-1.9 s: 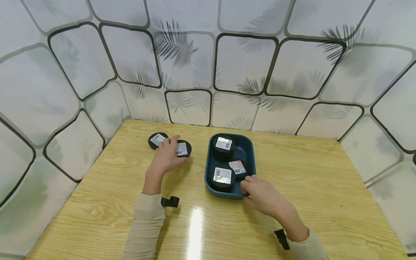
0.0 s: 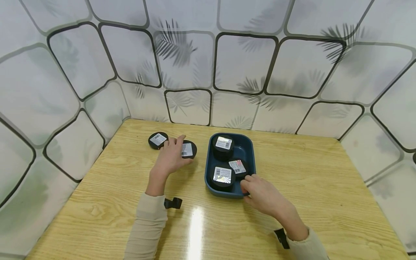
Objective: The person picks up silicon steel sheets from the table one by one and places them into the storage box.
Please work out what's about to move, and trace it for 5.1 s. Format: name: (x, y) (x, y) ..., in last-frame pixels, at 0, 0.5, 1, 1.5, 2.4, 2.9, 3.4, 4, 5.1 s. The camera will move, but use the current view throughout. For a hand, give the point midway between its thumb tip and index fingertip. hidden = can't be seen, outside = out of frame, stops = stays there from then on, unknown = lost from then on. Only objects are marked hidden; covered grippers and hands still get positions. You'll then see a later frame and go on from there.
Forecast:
round black silicon steel sheet stack with white label: (187, 150) (188, 150) (188, 150) (190, 151) (191, 150) (192, 150) (194, 151) (196, 153) (199, 153)
left hand: (189, 148) (190, 148) (191, 148) (193, 148) (194, 148) (195, 148) (197, 149) (199, 150) (202, 151)

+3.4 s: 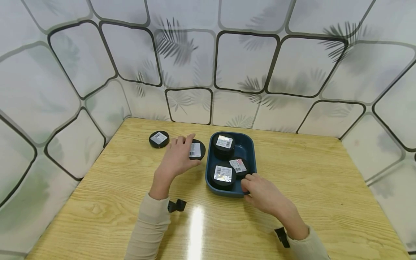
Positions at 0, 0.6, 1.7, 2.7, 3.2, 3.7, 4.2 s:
round black silicon steel sheet stack with white label: (195, 150) (197, 152) (200, 152) (203, 153) (206, 153) (209, 154) (211, 154)
left hand: (198, 148) (200, 149) (203, 150) (207, 151) unknown

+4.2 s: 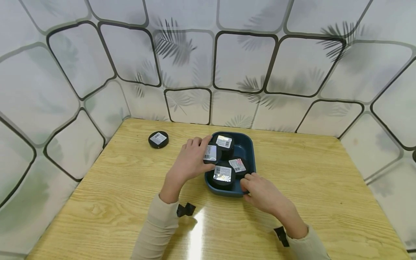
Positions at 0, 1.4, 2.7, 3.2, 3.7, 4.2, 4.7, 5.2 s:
round black silicon steel sheet stack with white label: (210, 154) (226, 159) (241, 161) (243, 162) (244, 161) (241, 162) stops
left hand: (213, 151) (230, 158) (244, 160) (246, 160) (247, 158) (243, 159) (243, 162) (243, 164)

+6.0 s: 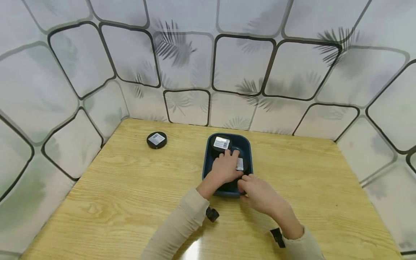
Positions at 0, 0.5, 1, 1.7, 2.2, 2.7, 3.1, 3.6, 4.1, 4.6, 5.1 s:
left hand: (240, 162) (235, 157) (232, 156) (231, 163) (231, 160) (222, 152) (204, 144) (189, 140) (169, 136) (159, 140) (158, 141)

